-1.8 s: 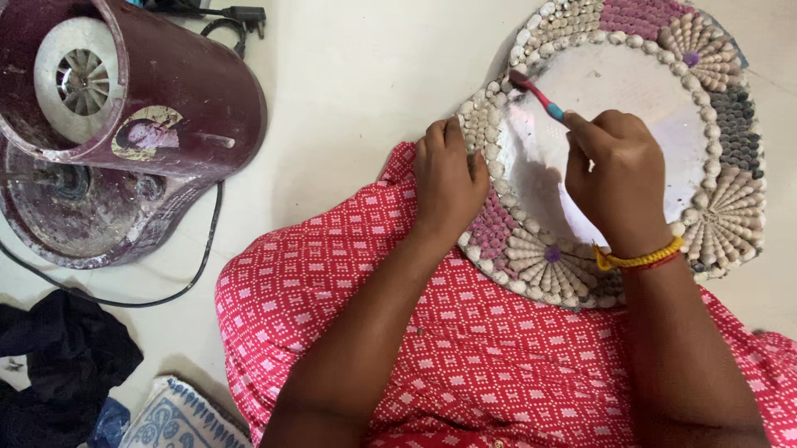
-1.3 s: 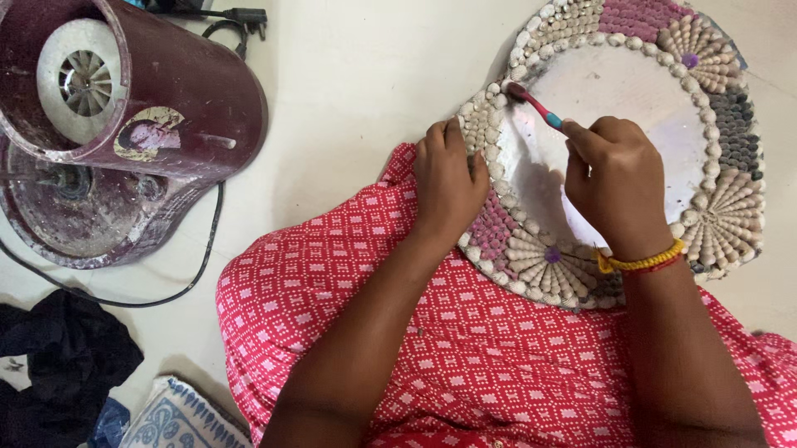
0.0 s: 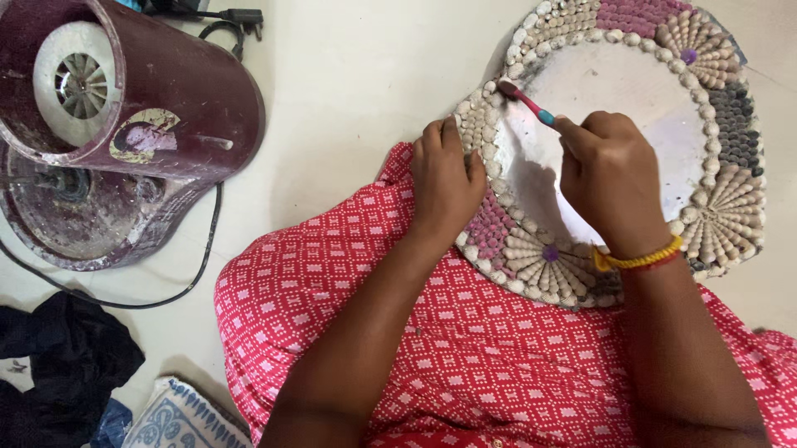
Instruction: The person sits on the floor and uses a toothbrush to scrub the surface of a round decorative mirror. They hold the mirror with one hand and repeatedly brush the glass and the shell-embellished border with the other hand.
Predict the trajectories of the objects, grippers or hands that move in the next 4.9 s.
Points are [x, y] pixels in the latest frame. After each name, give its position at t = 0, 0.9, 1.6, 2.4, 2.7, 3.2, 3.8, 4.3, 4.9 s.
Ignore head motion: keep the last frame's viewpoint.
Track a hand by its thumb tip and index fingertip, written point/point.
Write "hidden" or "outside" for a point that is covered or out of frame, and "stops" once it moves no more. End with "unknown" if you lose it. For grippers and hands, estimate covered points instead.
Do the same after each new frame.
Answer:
round shell-bordered mirror: [608, 144] [607, 144] [607, 145] [605, 147] [606, 142] [605, 139] [605, 141] [612, 148] [617, 159]
pink and teal toothbrush: [548, 118] [565, 113] [543, 110] [554, 107] [528, 99] [528, 96] [540, 105] [672, 56] [775, 257]
left hand: [474, 155]/[448, 119] [474, 156]/[449, 120] [473, 155]/[447, 119] [474, 156]/[450, 120] [478, 153]/[452, 118] [477, 152]/[452, 119] [478, 154]/[452, 119] [469, 139]/[454, 118] [459, 132]/[458, 125]
right hand: [568, 139]/[559, 129] [584, 134]/[577, 125] [561, 131]/[554, 119] [573, 129]/[564, 118] [549, 123]/[539, 111] [550, 119]/[539, 109] [563, 118]/[555, 115] [673, 93]/[672, 81] [766, 282]/[752, 278]

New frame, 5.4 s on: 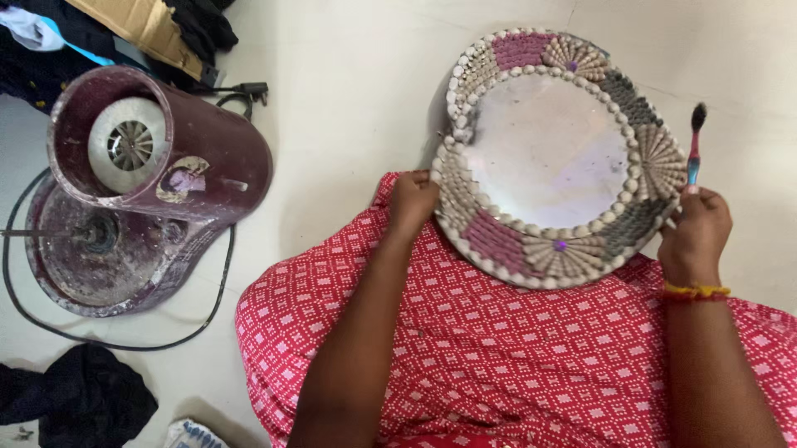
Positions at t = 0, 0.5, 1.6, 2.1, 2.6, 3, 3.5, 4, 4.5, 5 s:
pink and teal toothbrush: [694, 168] [679, 124] [487, 170] [497, 169] [512, 163] [511, 162] [502, 167] [511, 159] [507, 166] [514, 156]
left hand: [434, 184]/[431, 182] [452, 223]/[445, 219] [456, 191]/[446, 183] stops
right hand: [691, 171]/[686, 172] [681, 130]/[680, 135] [527, 176]/[505, 175] [542, 172]/[521, 173] [551, 162]/[534, 166] [552, 162]/[533, 164] [545, 169]/[531, 174] [553, 154]/[536, 162] [547, 159]/[534, 170] [554, 155]/[538, 159]

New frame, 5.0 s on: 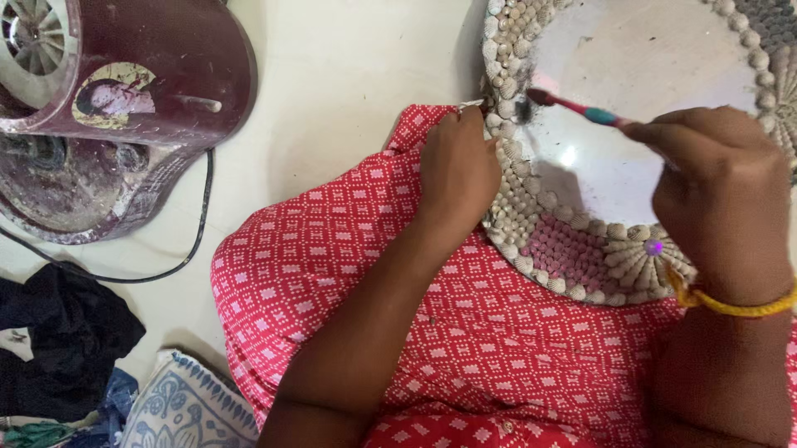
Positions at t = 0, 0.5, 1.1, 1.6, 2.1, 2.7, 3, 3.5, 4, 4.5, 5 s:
pink and teal toothbrush: [601, 116] [575, 133] [577, 129] [587, 117] [578, 119] [581, 116] [569, 115] [604, 118] [583, 121] stops
right hand: [670, 125]/[640, 127] [648, 148]/[615, 150] [638, 138]/[616, 143] [654, 131]/[627, 129] [646, 131]/[615, 127] [641, 134]/[621, 128] [632, 138]/[604, 129] [666, 140]/[644, 124] [647, 140]/[622, 136] [660, 140]/[633, 132] [656, 143]/[628, 133]

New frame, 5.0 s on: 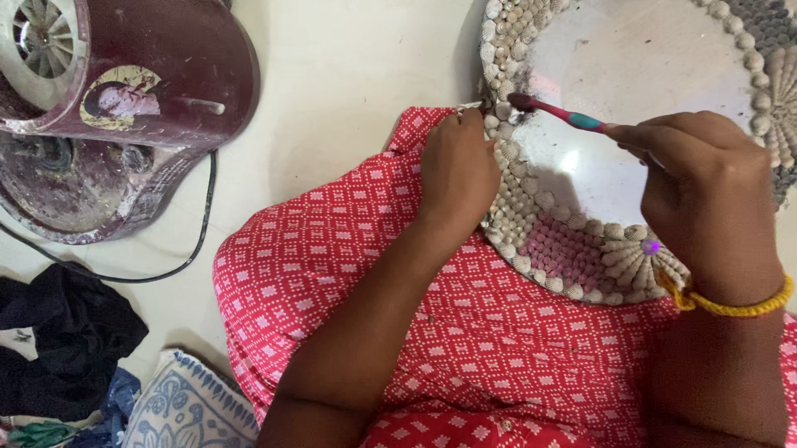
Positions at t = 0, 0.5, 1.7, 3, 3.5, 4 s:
pink and teal toothbrush: [585, 122] [576, 124] [591, 126] [602, 110] [581, 125] [583, 124]
right hand: [653, 141]/[625, 132] [642, 147]/[616, 139] [663, 133]/[631, 134] [652, 146]/[646, 127] [634, 130]/[628, 120] [640, 125]/[631, 121]

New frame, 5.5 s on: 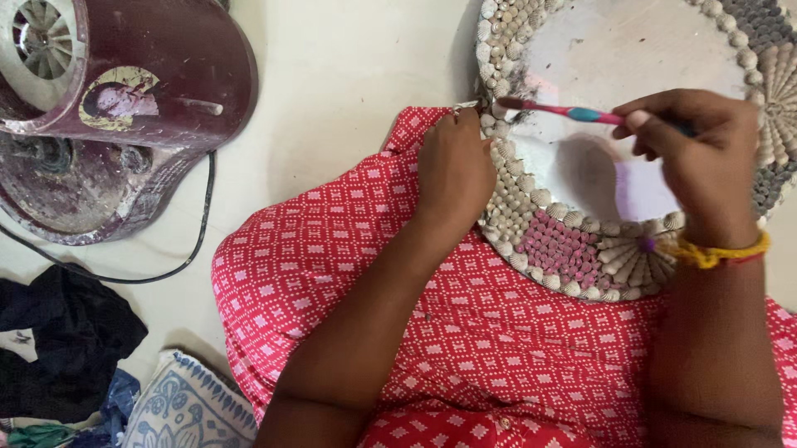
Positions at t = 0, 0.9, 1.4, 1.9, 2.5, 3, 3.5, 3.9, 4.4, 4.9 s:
pink and teal toothbrush: [584, 115] [563, 121] [591, 113] [605, 111] [585, 111] [575, 115] [585, 117] [575, 124] [561, 111] [552, 149]
left hand: [488, 142]/[471, 127] [485, 142]/[470, 127] [485, 142]/[470, 128] [484, 143]/[470, 128] [486, 144]/[470, 129] [484, 142]/[470, 129] [485, 143]/[469, 129] [484, 142]/[473, 113] [490, 131]/[481, 108] [495, 124]/[472, 84]
right hand: [635, 112]/[625, 113] [616, 122]/[603, 120] [652, 116]/[637, 115] [664, 111]/[649, 110] [643, 115]/[629, 114] [624, 116]/[613, 115] [646, 123]/[632, 119] [635, 126]/[621, 130] [587, 125]/[595, 120] [568, 158]/[572, 155]

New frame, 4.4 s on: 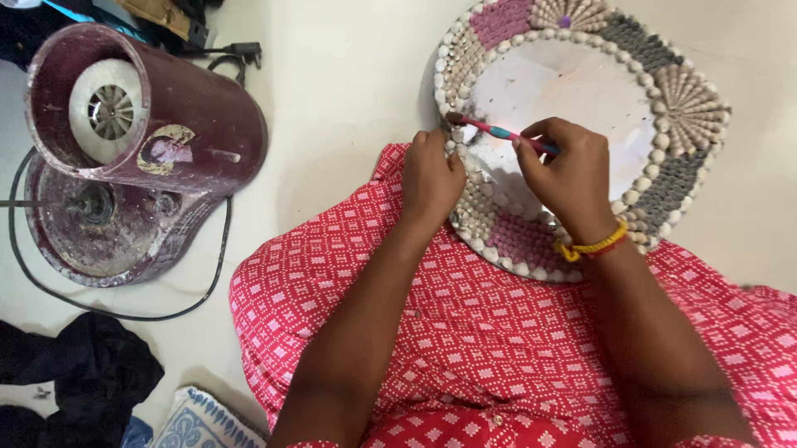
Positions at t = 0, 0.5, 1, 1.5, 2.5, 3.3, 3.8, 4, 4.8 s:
pink and teal toothbrush: [501, 133] [496, 159] [512, 152] [520, 141] [491, 145] [494, 139] [490, 148] [501, 140] [525, 131]
left hand: [453, 156]/[443, 140] [457, 152]/[434, 123] [457, 152]/[434, 122] [455, 154]/[435, 125] [455, 152]/[437, 124] [459, 151]/[436, 124] [456, 151]/[431, 118] stops
right hand: [521, 140]/[528, 137] [509, 164]/[511, 161] [534, 151]/[533, 150] [537, 132]/[538, 137] [511, 147]/[509, 146] [519, 142]/[517, 148] [512, 152]/[512, 156] [526, 149]/[521, 153] [553, 137]/[545, 142]

